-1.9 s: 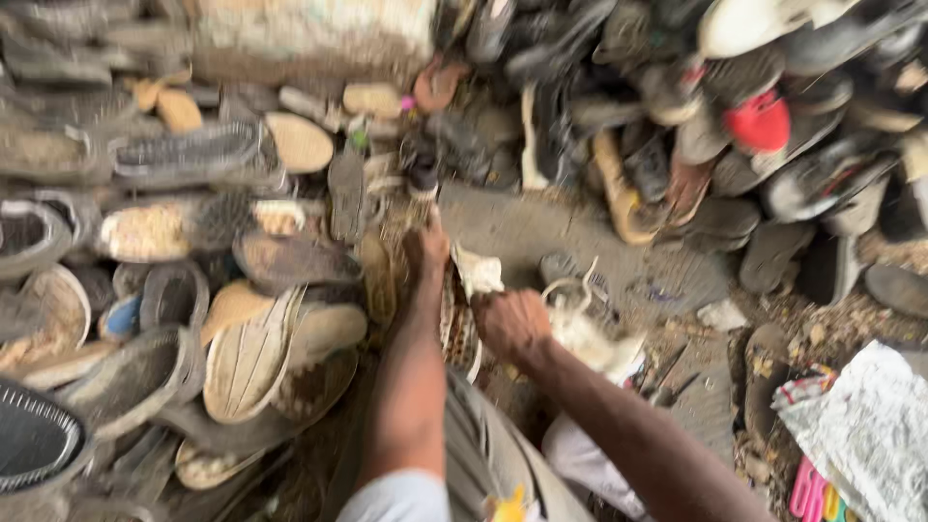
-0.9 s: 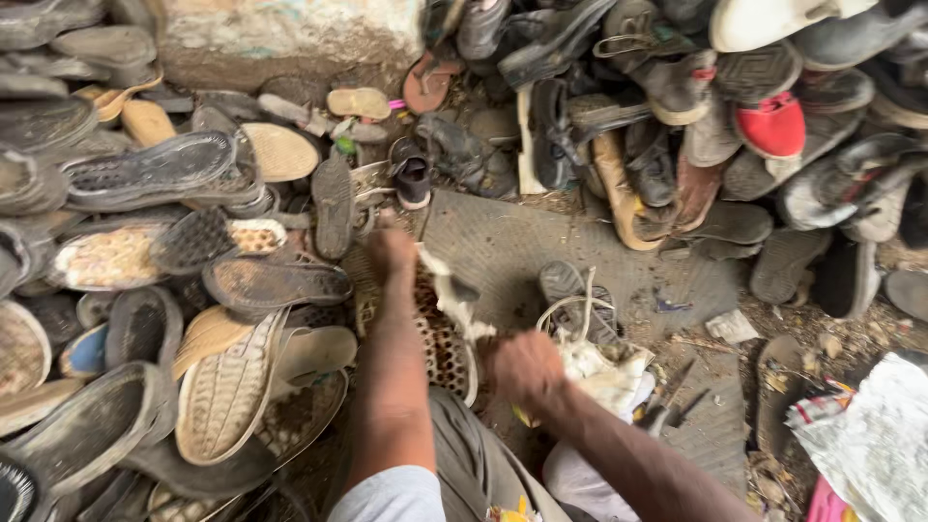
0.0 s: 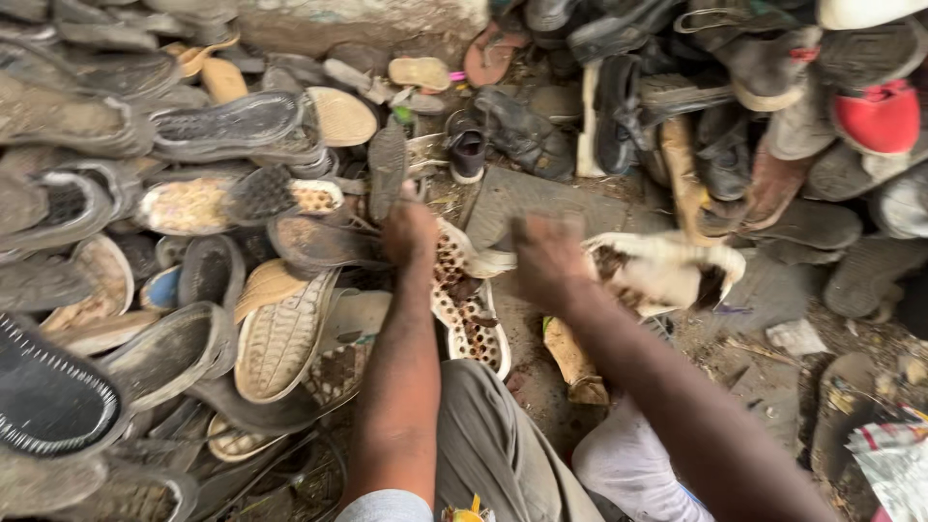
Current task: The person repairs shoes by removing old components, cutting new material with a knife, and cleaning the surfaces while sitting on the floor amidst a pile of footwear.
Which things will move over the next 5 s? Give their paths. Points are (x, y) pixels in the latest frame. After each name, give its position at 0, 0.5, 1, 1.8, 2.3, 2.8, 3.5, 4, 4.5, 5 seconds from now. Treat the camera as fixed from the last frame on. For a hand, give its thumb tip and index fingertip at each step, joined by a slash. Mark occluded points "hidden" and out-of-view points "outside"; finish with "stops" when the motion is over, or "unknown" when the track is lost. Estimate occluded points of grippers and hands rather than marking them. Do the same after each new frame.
white honeycomb shoe sole: (464, 302) (483, 301) (451, 302) (436, 295) (440, 243) hidden hidden hidden hidden hidden
white laced sneaker upper: (660, 271) (592, 220) (530, 276) (607, 222) hidden hidden hidden hidden hidden hidden
tan insole scrap: (574, 362) (574, 362) (574, 362) (574, 362) (574, 362) (574, 362) (561, 359) (520, 359) hidden hidden
silver foil sheet: (899, 476) (899, 476) (899, 476) (899, 476) (899, 476) (899, 476) (899, 476) (899, 476) (899, 476) outside
left hand: (410, 190)/(420, 215) (469, 210)/(466, 227) (442, 205)/(408, 217) (385, 231)/(384, 240) (360, 209)/(353, 211) (242, 146)/(265, 158) (493, 264)/(492, 258) (496, 275)/(494, 271) (498, 282)/(499, 279) (535, 289)/(546, 298)
right hand: (522, 275)/(521, 225) (511, 279)/(513, 293) (550, 352)/(553, 315) (619, 318)/(608, 282) (647, 412)/(651, 397) (601, 392)/(595, 343) (564, 369)/(555, 349) (511, 397)/(494, 370) (683, 374)/(705, 354) (858, 465)/outside

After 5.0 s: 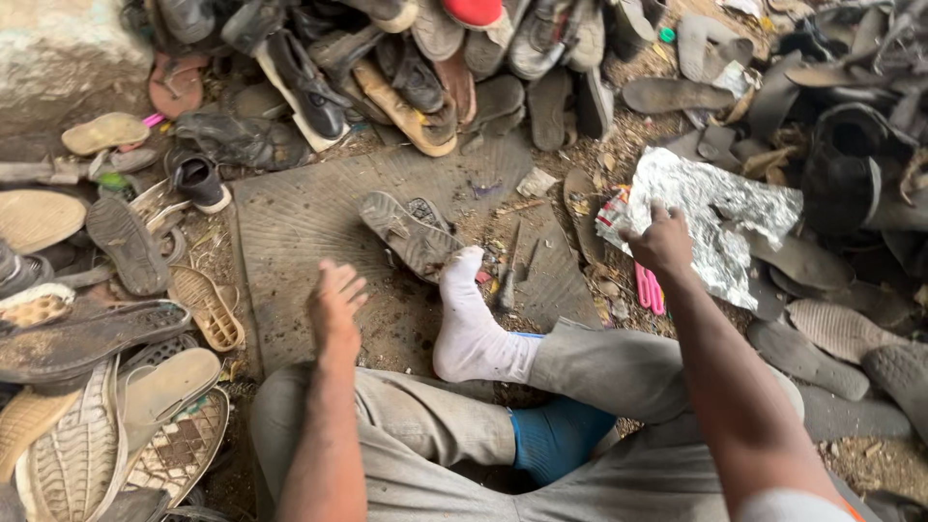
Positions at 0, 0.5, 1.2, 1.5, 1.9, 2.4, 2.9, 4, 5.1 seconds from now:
silver foil sheet: (713, 218) (738, 229) (810, 215) hidden hidden hidden hidden hidden hidden
worn gray strapped shoe: (407, 235) (407, 235) (407, 235) (407, 235) (407, 235) (407, 235) (431, 236) (384, 270) (265, 262)
small black shoe: (428, 216) (428, 216) (428, 216) (428, 216) (428, 216) (428, 216) (428, 216) (428, 216) (378, 308)
left hand: (320, 264)/(345, 266) (330, 267)/(345, 277) (360, 255)/(363, 262) (373, 257)/(371, 266) (361, 256)/(361, 260) (361, 256)/(364, 271) (369, 250)/(373, 266) (365, 242)/(369, 244) (283, 240)/(232, 250)
right hand: (620, 233)/(657, 202) (641, 224)/(634, 217) (749, 198)/(741, 190) (765, 232)/(757, 210) (582, 240)/(567, 229) (504, 263)/(501, 268) (476, 232)/(489, 238) (444, 317)/(452, 315) (434, 306)/(432, 299)

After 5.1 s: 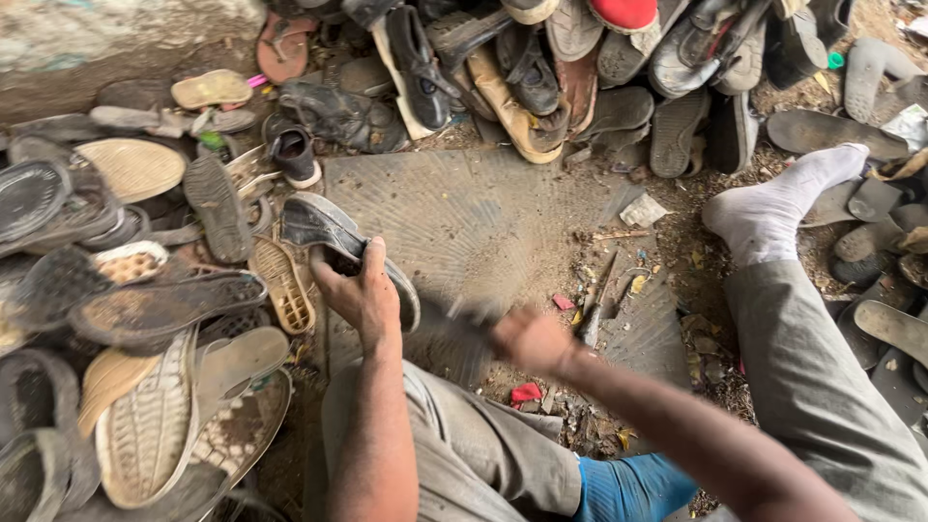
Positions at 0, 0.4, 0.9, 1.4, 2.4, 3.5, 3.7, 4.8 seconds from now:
worn gray strapped shoe: (348, 254) (390, 280) (491, 302) (497, 294) (515, 315) (504, 316) (499, 325) (488, 337)
small black shoe: (452, 322) (558, 200) (649, 268) stops
blue-handled knife: (601, 393) (601, 393) (601, 393) (603, 419) (590, 376) (567, 405) (567, 409) (548, 284)
left hand: (376, 244)/(320, 241) (406, 245)/(356, 253) (475, 295)/(460, 304) (480, 318)/(454, 277) (513, 336)/(494, 281) (496, 340)/(479, 307) (511, 317)/(479, 311) (499, 325)/(489, 325)
right hand: (509, 330)/(508, 320) (592, 227)/(598, 230) (668, 285)/(672, 302) (610, 434)/(602, 389) (593, 376)/(588, 368) (562, 402)/(562, 388) (560, 405)/(560, 390) (537, 293)/(539, 302)

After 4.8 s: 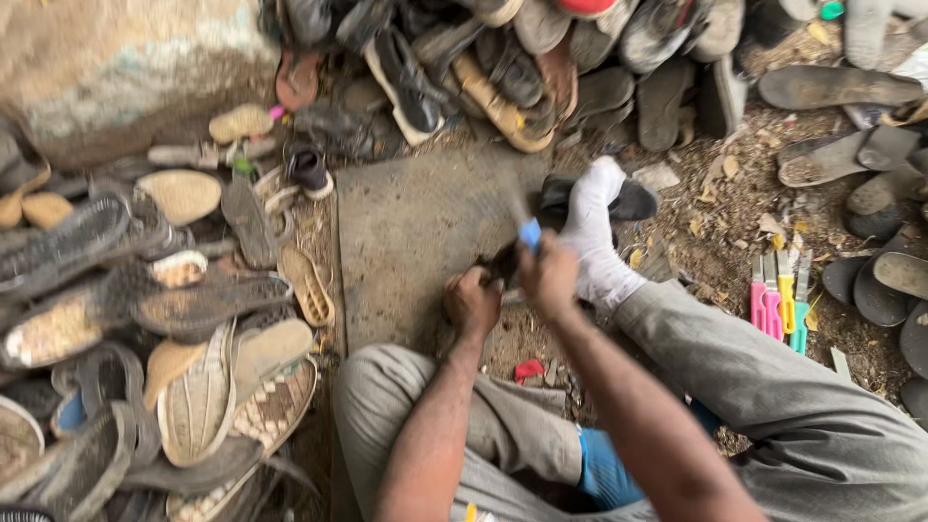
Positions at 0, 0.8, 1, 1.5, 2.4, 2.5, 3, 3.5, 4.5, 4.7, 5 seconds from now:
worn gray strapped shoe: (486, 283) (508, 276) (496, 282) (499, 281) (507, 278) (508, 277) (508, 277) (506, 277) (512, 280) stops
blue-handled knife: (526, 226) (676, 37) (532, 167) (540, 191) (553, 232) (566, 236) (768, 133) (564, 324) (531, 342) (519, 328) (520, 347)
black insole piece: (505, 261) (587, 90) (513, 193) (480, 269) (486, 264) (485, 254) (686, 140) hidden hidden hidden hidden
left hand: (499, 277)/(490, 277) (504, 276)/(497, 250) (467, 250)/(462, 233) (514, 260)/(515, 246) (514, 252)/(519, 242) (494, 245)/(500, 238) (453, 236)/(461, 240) (500, 289)/(488, 283) (506, 289)/(497, 295) (507, 290)/(498, 296) (513, 291)/(506, 299)
right hand: (524, 240)/(529, 250) (652, 51)/(649, 56) (524, 208)/(521, 218) (503, 260)/(510, 249) (545, 229)/(516, 229) (547, 237)/(524, 235) (693, 210)/(685, 206) (577, 328)/(578, 332) (538, 338)/(530, 337) (526, 331)/(520, 329) (520, 344)/(514, 342)

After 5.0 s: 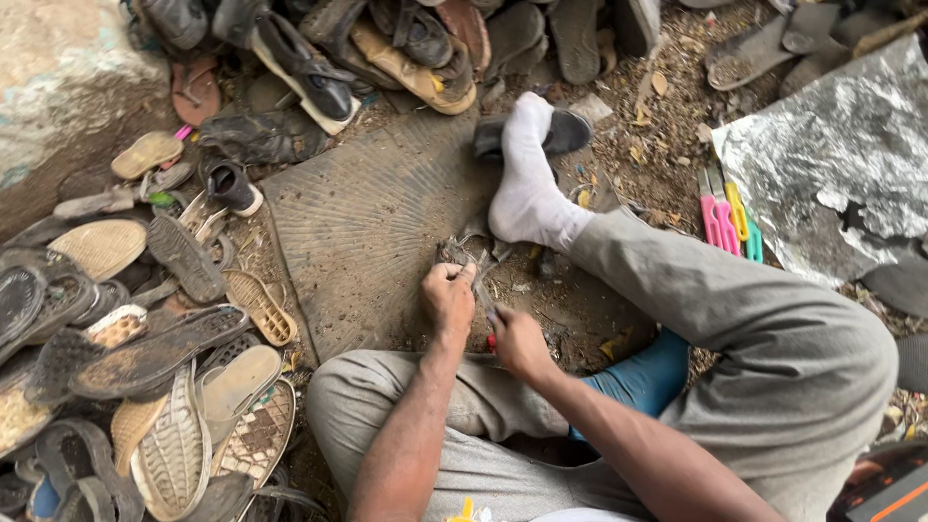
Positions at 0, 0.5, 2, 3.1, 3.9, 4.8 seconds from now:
worn gray strapped shoe: (470, 261) (489, 271) (509, 276) (541, 267) (447, 292) (460, 275)
blue-handled knife: (496, 320) (519, 318) (513, 352) (537, 313) (515, 275) (511, 273)
left hand: (475, 268)/(469, 277) (472, 254)/(481, 262) (499, 313)/(496, 285) (564, 279)/(542, 283) (509, 263)/(495, 273) (498, 258)/(478, 267)
right hand: (494, 319)/(489, 317) (518, 320)/(518, 310) (516, 358)/(519, 355) (533, 321)/(535, 320) (511, 278)/(514, 269) (518, 275)/(510, 270)

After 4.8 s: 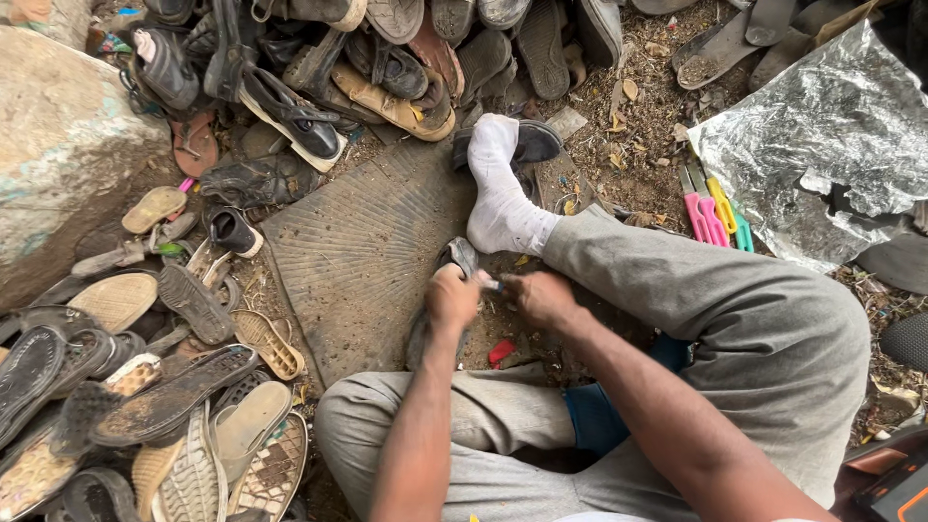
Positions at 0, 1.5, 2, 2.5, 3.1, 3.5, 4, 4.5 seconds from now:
worn gray strapped shoe: (447, 293) (456, 299) (466, 301) (462, 304) (466, 289) (463, 283) (470, 292) (474, 292)
blue-handled knife: (500, 286) (500, 293) (498, 284) (499, 318) (514, 326) (510, 306) (506, 283) (534, 341)
left hand: (485, 272)/(466, 283) (454, 277)/(447, 283) (474, 284)/(464, 285) (471, 283)/(463, 285) (494, 292)/(460, 276) (517, 299)/(481, 297) (484, 293)/(481, 301) (477, 289)/(478, 286)
right hand: (507, 287)/(500, 283) (508, 301)/(506, 300) (491, 288)/(487, 279) (501, 322)/(501, 315) (518, 330)/(516, 317) (529, 293)/(515, 283) (518, 287)/(507, 275) (535, 345)/(534, 337)

